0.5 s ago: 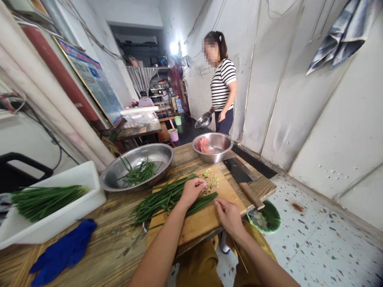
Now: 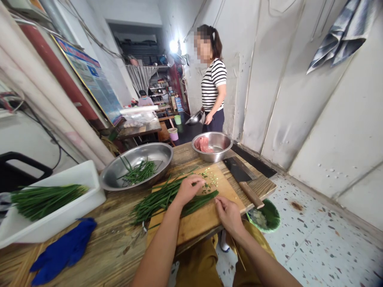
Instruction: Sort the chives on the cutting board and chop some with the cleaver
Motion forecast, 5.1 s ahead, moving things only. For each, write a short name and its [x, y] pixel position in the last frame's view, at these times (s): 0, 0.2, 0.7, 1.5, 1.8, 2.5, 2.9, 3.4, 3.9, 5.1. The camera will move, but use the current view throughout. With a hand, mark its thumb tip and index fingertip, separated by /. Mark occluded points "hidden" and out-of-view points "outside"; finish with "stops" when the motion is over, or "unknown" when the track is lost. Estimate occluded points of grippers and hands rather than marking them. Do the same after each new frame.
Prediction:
left hand: [203, 183]/[206, 185] [196, 183]/[195, 185] [196, 187]/[197, 188] [203, 184]/[206, 186] [203, 184]/[206, 185] [204, 184]/[206, 187] [206, 187]/[208, 191] [193, 185]/[193, 187] [191, 191]/[191, 192] [202, 185]/[205, 187]

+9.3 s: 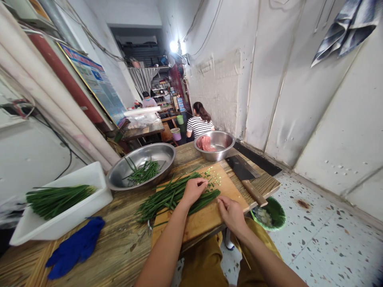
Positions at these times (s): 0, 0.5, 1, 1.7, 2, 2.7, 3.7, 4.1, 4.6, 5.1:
left hand: [207, 182]/[209, 185] [207, 182]/[209, 184] [207, 183]/[210, 183] [207, 183]/[210, 182] [208, 184]/[211, 183] [199, 187]/[197, 187] [206, 183]/[209, 180] stops

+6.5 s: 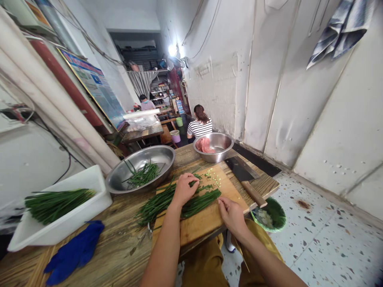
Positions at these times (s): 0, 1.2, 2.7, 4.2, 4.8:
left hand: [198, 182]/[200, 181] [201, 186]/[203, 186] [203, 184]/[206, 184] [206, 184]/[209, 189] [207, 185]/[210, 192]

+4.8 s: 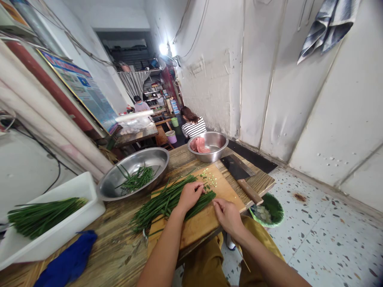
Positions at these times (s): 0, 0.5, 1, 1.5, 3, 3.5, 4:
left hand: [203, 186]/[206, 193] [203, 186]/[206, 192] [203, 186]/[207, 188] [199, 189]/[206, 188] [197, 182]/[198, 178] [170, 185]/[172, 179] [189, 185]/[188, 186]

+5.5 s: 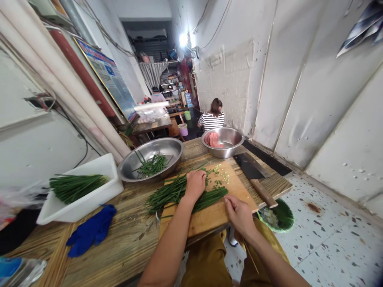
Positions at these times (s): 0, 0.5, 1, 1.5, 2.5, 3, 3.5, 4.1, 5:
left hand: [205, 175]/[207, 176] [205, 175]/[207, 175] [206, 174]/[209, 172] [212, 181]/[215, 181] [213, 184]/[217, 185] [213, 180]/[213, 180] [212, 179]/[215, 179] [212, 182]/[217, 181] [212, 182]/[217, 180]

